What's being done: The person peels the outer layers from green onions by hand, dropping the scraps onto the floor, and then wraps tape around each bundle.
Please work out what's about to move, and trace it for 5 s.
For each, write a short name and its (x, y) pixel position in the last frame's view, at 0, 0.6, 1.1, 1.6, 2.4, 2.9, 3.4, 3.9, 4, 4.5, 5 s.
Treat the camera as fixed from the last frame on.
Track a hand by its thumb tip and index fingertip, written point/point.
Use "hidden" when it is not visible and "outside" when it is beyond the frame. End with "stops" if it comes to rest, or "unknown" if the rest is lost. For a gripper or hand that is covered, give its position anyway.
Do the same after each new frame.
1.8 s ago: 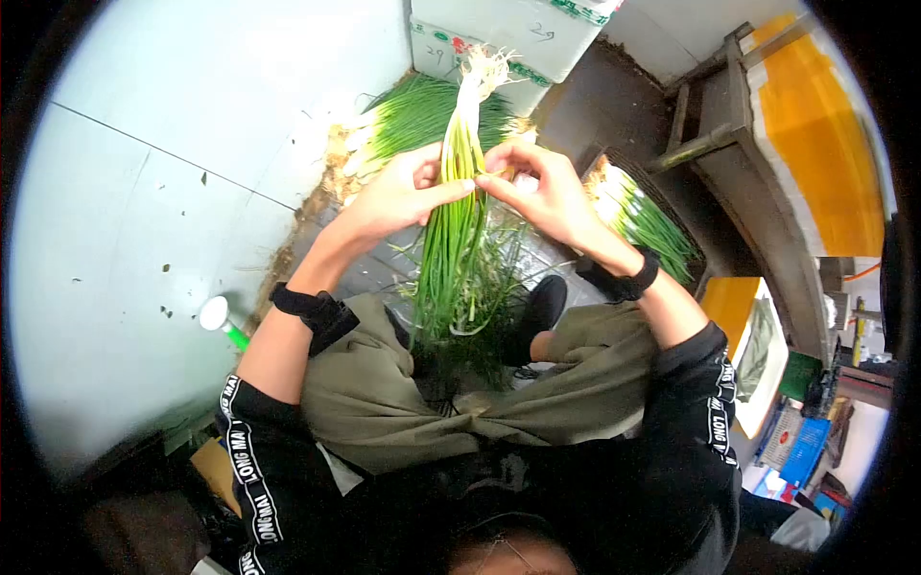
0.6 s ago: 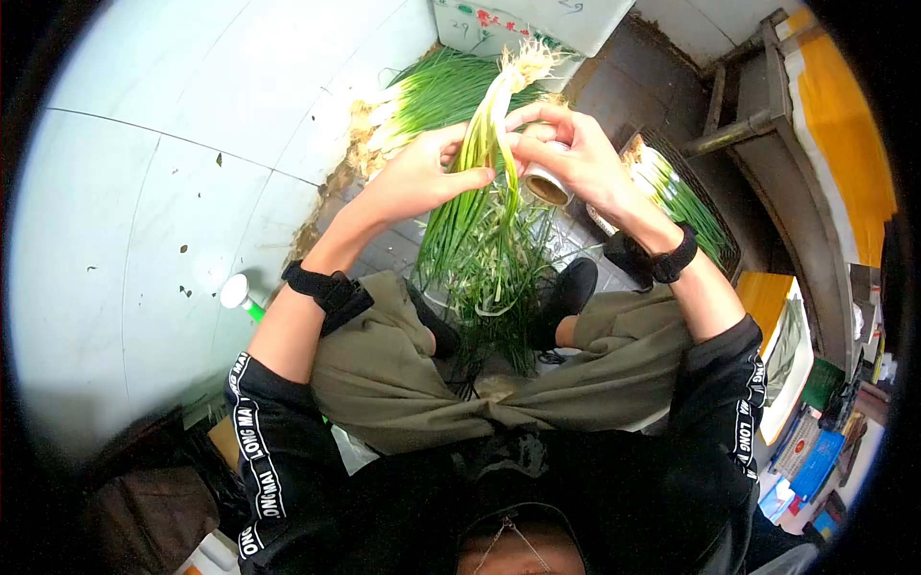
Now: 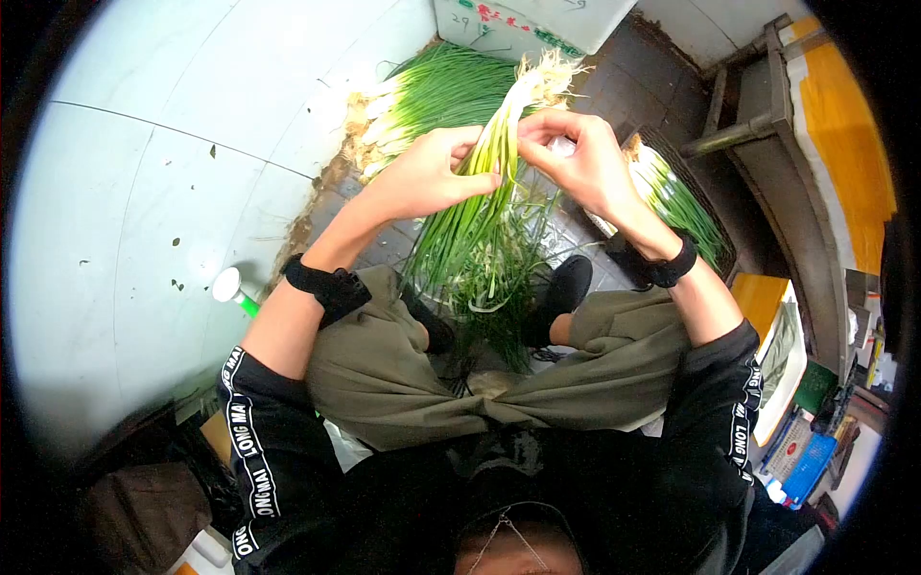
roll of tape: (558, 151) (549, 157) (548, 158) (544, 162) (553, 151) (566, 140) (580, 129) (582, 129) (570, 134) (575, 129) (581, 124)
left hand: (500, 177)/(508, 155) (501, 183)/(506, 161) (504, 188)/(505, 162) (496, 188)/(507, 163) (503, 191)/(507, 173) (501, 189)/(501, 159) (496, 176)/(499, 153) (488, 179)/(489, 156) (493, 184)/(493, 160) (496, 182)/(495, 159) (489, 187)/(486, 163)
right hand: (517, 138)/(518, 133) (510, 150)/(518, 143) (513, 146)/(520, 142) (509, 157)/(522, 136) (528, 128)/(530, 109) (516, 134)/(528, 126) (549, 98)/(557, 95) (547, 104)/(555, 85) (536, 114)/(545, 87) (544, 103)/(555, 97) (544, 111)/(549, 85)

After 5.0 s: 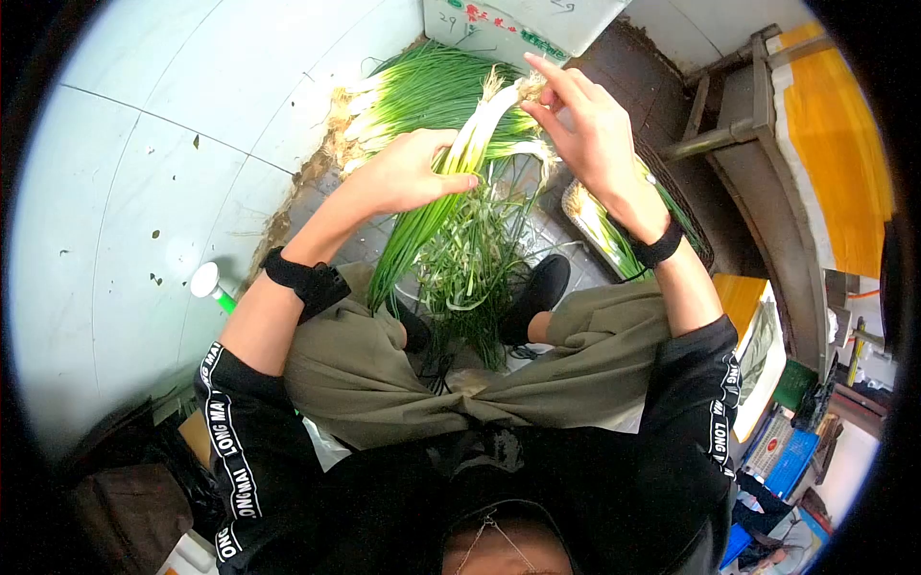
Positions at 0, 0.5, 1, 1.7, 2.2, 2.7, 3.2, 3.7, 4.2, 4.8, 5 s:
bunch of green onions: (458, 167) (463, 169) (466, 177) (468, 162) (469, 156) (461, 159) (453, 148) (487, 161) (484, 160) (475, 170) (458, 157)
roll of tape: (566, 121) hidden hidden hidden hidden hidden hidden (572, 133) (580, 121) (620, 89) (584, 126)
left hand: (472, 181)/(469, 158) (479, 185)/(475, 162) (478, 192)/(478, 176) (485, 172)/(483, 147) (490, 164)/(488, 151) (486, 166)/(493, 150) (479, 159)/(481, 135) (501, 183)/(504, 140) (493, 181)/(491, 145) (486, 189)/(491, 165) (479, 169)/(484, 143)
right hand: (529, 107)/(535, 82) (533, 104)/(536, 92) (533, 114)/(527, 101) (550, 96)/(557, 100) (553, 90)/(558, 92) (560, 131)/(573, 130) (542, 200)/(537, 191) (548, 90)/(545, 93) (550, 95)/(552, 102) (595, 62)/(601, 63) (557, 105)/(563, 111)

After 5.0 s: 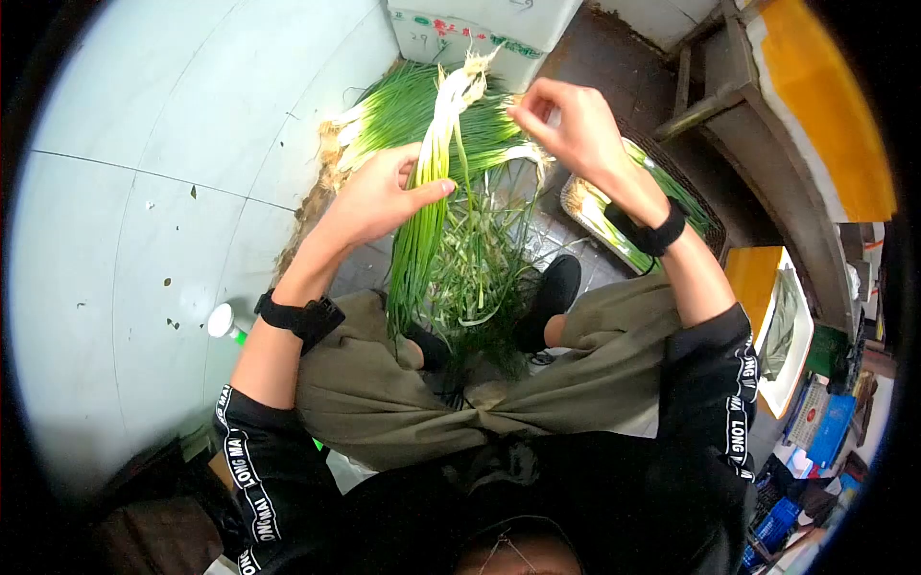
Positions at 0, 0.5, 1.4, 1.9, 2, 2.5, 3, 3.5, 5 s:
bunch of green onions: (430, 175) (461, 175) (457, 183) (455, 181) (458, 178) (449, 178) (447, 175) (439, 168) (428, 185)
roll of tape: (553, 121) (550, 125) (540, 113) (522, 148) (527, 158) (525, 159) (516, 156) (531, 143) (518, 171)
left hand: (451, 184)/(455, 157) (477, 195)/(475, 164) (468, 202)/(470, 169) (476, 192)/(470, 153) (480, 191)/(475, 162) (461, 152)/(473, 135) (461, 147)/(466, 134) (442, 134)/(451, 127) (430, 117)/(433, 116)
right hand: (520, 105)/(529, 109) (509, 110)/(515, 97) (500, 103)/(508, 105) (471, 137)/(485, 126) (482, 129)/(487, 121) (495, 110)/(475, 102) (478, 107)/(481, 91) (485, 133)/(486, 126) (476, 151)/(471, 148)

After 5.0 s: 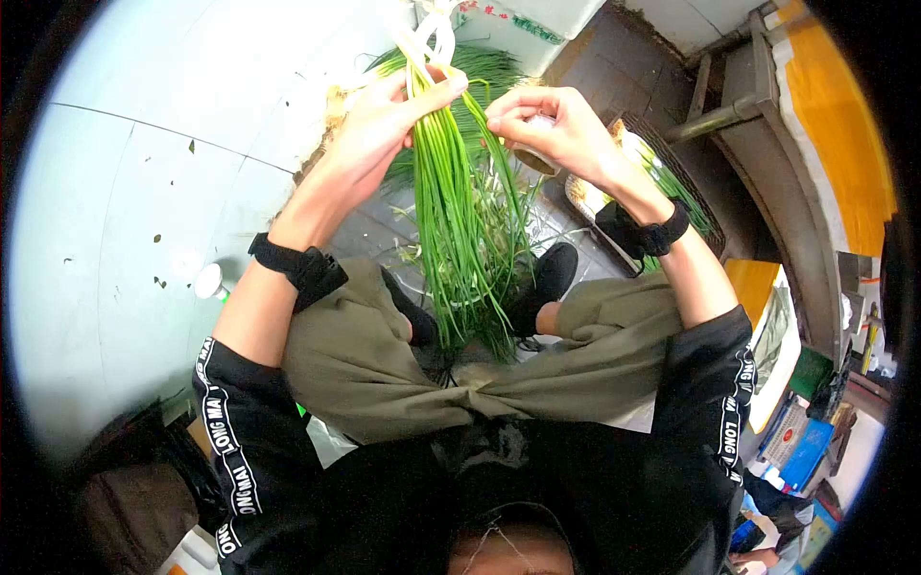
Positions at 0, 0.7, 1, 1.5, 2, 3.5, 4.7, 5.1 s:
bunch of green onions: (442, 151) (427, 151) (431, 153) (406, 151) (441, 151) (435, 158) (441, 157) (382, 139)
roll of tape: (537, 148) (541, 152) (528, 172) (541, 183) (530, 135) (577, 119) (566, 131) (584, 125)
left hand: (454, 81)/(455, 82) (426, 67)/(432, 72) (412, 49)/(425, 50) (394, 51)/(394, 60) (479, 102)/(461, 98) (441, 104)/(454, 87) (447, 99)/(457, 86) (401, 85)/(412, 74)
right hand: (496, 122)/(489, 120) (494, 141)/(495, 131) (484, 170)/(488, 159) (495, 156)/(492, 159) (485, 94)/(487, 72) (564, 60)/(544, 62) (533, 83)/(519, 84) (560, 75)/(542, 74)

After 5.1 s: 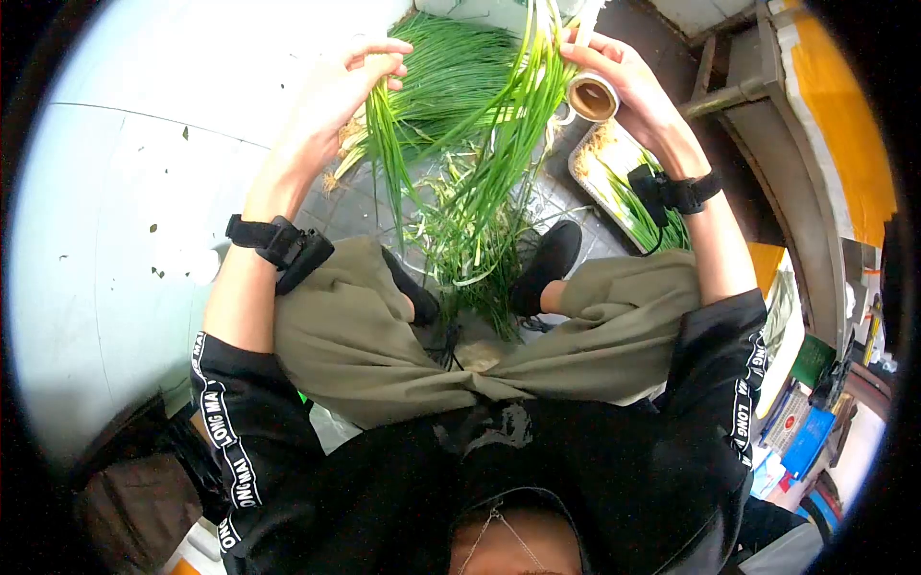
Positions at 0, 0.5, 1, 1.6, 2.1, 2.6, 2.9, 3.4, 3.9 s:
bunch of green onions: (381, 112) (442, 101) (441, 110) (445, 113) (451, 125) (436, 119) stops
roll of tape: (591, 96) (554, 131) (539, 119) (536, 106) (559, 77) (595, 84) (566, 107) (551, 115) (566, 84)
small bunch of green onions: (535, 101) (516, 112) (510, 114) (509, 105) (539, 71) (571, 74) (539, 100) (525, 93) (539, 75)
left hand: (401, 56)/(411, 46) (456, 49)/(467, 45) (461, 65)/(481, 54) (471, 67)/(488, 59) (475, 80)/(489, 78) (452, 69)/(474, 68) (465, 70)/(482, 63) (480, 95)/(482, 89) (486, 87)/(485, 86)
right hand: (566, 46)/(547, 45) (509, 98)/(502, 98) (494, 103)/(486, 95) (487, 107)/(495, 86) (512, 61)/(519, 48) (548, 63)/(555, 59) (513, 97)/(523, 88) (506, 67)/(506, 72) (516, 57)/(523, 54)

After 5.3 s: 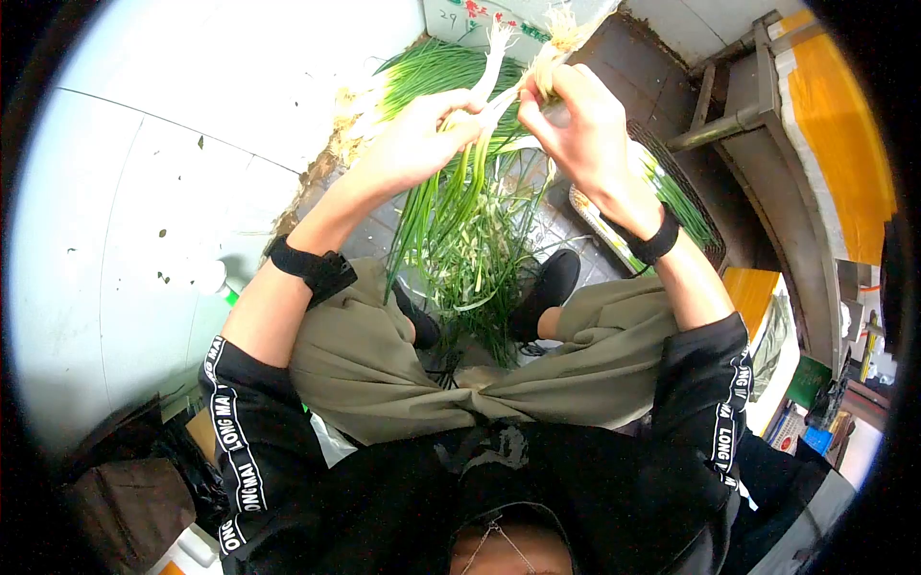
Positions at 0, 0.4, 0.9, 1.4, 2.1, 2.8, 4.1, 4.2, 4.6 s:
bunch of green onions: (455, 161) (457, 157) (445, 146) (419, 151) (417, 167) (427, 169) (424, 164) (421, 164) (428, 163)
roll of tape: (557, 114) (577, 98) (563, 136) (548, 146) (529, 159) (527, 150) (526, 152) (532, 139) (520, 137)
small bunch of green onions: (544, 92) (564, 84) (540, 131) (539, 167) (506, 153) (503, 149) (504, 144) (510, 140) (495, 131)
left hand: (487, 118)/(487, 121) (490, 126)/(484, 126) (473, 111)/(486, 114) (450, 95)/(456, 94) (457, 110)/(461, 106) (467, 119)/(473, 113) (468, 100)/(470, 87) (464, 96)/(466, 86) (474, 99)/(477, 91)
right hand: (526, 95)/(541, 86) (547, 81)/(557, 71) (524, 121)/(531, 115) (529, 171)/(537, 160) (480, 159)/(487, 143) (479, 141)/(484, 137) (478, 143)/(476, 125) (479, 134)/(491, 115) (469, 134)/(478, 110)

